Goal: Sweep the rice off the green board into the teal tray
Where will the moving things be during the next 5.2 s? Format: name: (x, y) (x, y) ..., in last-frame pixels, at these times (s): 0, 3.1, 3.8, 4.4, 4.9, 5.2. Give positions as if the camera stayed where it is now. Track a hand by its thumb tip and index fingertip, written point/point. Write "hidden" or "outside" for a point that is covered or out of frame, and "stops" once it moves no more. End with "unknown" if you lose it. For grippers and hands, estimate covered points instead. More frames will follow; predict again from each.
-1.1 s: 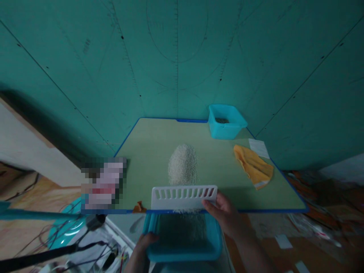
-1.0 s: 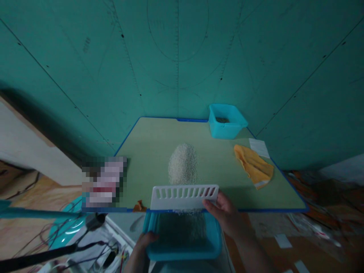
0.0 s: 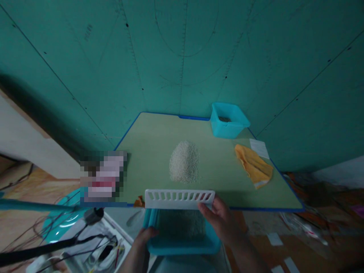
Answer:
white slotted plastic scraper: (180, 199) (204, 164) (196, 176) (196, 189) (193, 174) (182, 175)
shallow teal plastic tray: (182, 231) (180, 228) (181, 229) (181, 227) (177, 227) (173, 228)
pile of white rice: (184, 162) (179, 159) (179, 153) (182, 156) stops
left hand: (155, 228)/(161, 222) (149, 218)/(153, 214) (154, 222)/(157, 224) (155, 226)/(157, 223) (150, 225)/(152, 224) (147, 227)/(150, 221)
right hand: (199, 203)/(193, 200) (217, 169)/(216, 162) (209, 182)/(207, 174) (209, 196)/(206, 188) (205, 180)/(204, 173) (197, 180)/(195, 171)

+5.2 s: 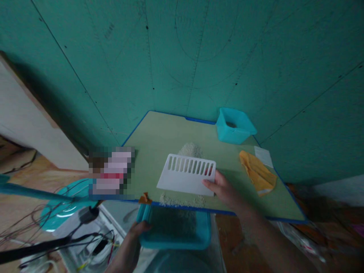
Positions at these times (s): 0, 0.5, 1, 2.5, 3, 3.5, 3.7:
white slotted plastic scraper: (187, 175) (186, 181) (189, 182) (252, 204) (227, 208) (231, 204) (220, 204)
left hand: (150, 223)/(153, 218) (153, 223)/(156, 218) (152, 221)/(155, 216) (159, 222)/(159, 221) (160, 223)/(162, 218) (153, 222)/(154, 217) (151, 221)/(150, 216)
right hand: (203, 181)/(200, 172) (202, 184)/(198, 176) (205, 186)/(201, 178) (264, 214)/(265, 197) (242, 219)/(240, 205) (242, 215)/(243, 201) (232, 214)/(233, 202)

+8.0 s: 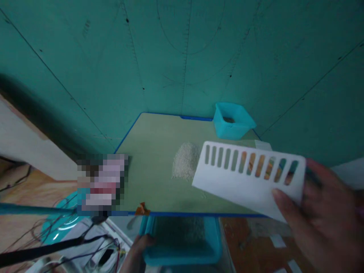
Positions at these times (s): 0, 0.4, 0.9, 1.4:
white slotted plastic scraper: hidden (245, 169) (224, 182) (215, 201)
left hand: (155, 235)/(157, 231) (158, 229)/(161, 227) (160, 230)/(160, 227) (161, 233)/(161, 227)

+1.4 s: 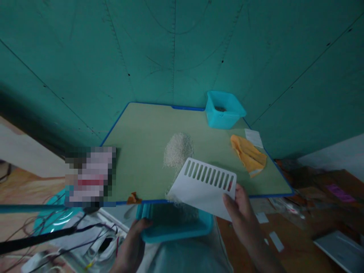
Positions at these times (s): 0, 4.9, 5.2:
white slotted plastic scraper: (204, 188) (212, 159) (197, 168)
pile of white rice: (178, 151) (178, 151) (170, 164)
right hand: (225, 193)/(225, 183) (216, 166)/(216, 169) (198, 177)/(198, 178)

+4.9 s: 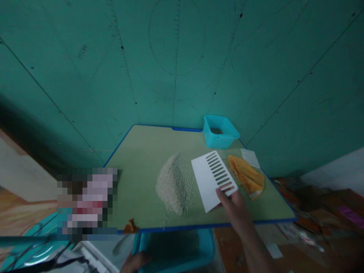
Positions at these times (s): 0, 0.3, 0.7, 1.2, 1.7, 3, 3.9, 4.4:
white slotted plastic scraper: (213, 180) (198, 190) (198, 206) (206, 210) hidden (184, 183) (184, 208) (181, 191)
shallow teal plastic tray: hidden (177, 251) (173, 251) (170, 251) (168, 255) (171, 254) (170, 253) (168, 259)
pile of white rice: (174, 184) (171, 186) (169, 188) (170, 190) (170, 190) (170, 200) (169, 181) (170, 181)
right hand: (217, 188)/(217, 191) (199, 201)/(199, 202) (195, 224)/(195, 224) (207, 226)/(206, 230) unknown

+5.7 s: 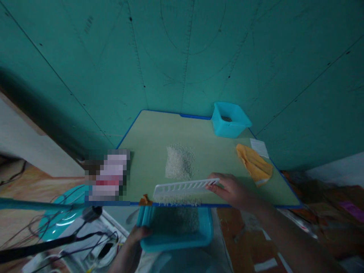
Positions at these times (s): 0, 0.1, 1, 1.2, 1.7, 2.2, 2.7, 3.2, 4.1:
white slotted plastic scraper: (185, 189) (185, 192) (190, 187) (187, 194) (186, 194) (186, 179) (182, 181) (180, 181) (185, 187)
shallow teal plastic tray: (175, 227) (175, 228) (177, 228) (179, 228) (181, 229) stops
left hand: (150, 227)/(154, 221) (150, 227)/(153, 223) (154, 228)/(158, 222) (155, 229)/(160, 220) (157, 229)/(161, 223) (156, 229)/(163, 215) (156, 229)/(162, 217) (156, 230)/(161, 221) (157, 230)/(161, 225)
right hand: (206, 186)/(207, 190) (206, 188)/(208, 193) (210, 187)/(210, 191) (209, 193)/(209, 197) (208, 193)/(207, 197) (205, 180)/(202, 181) (199, 178)/(197, 178) (197, 179)/(196, 179) (203, 185)/(201, 185)

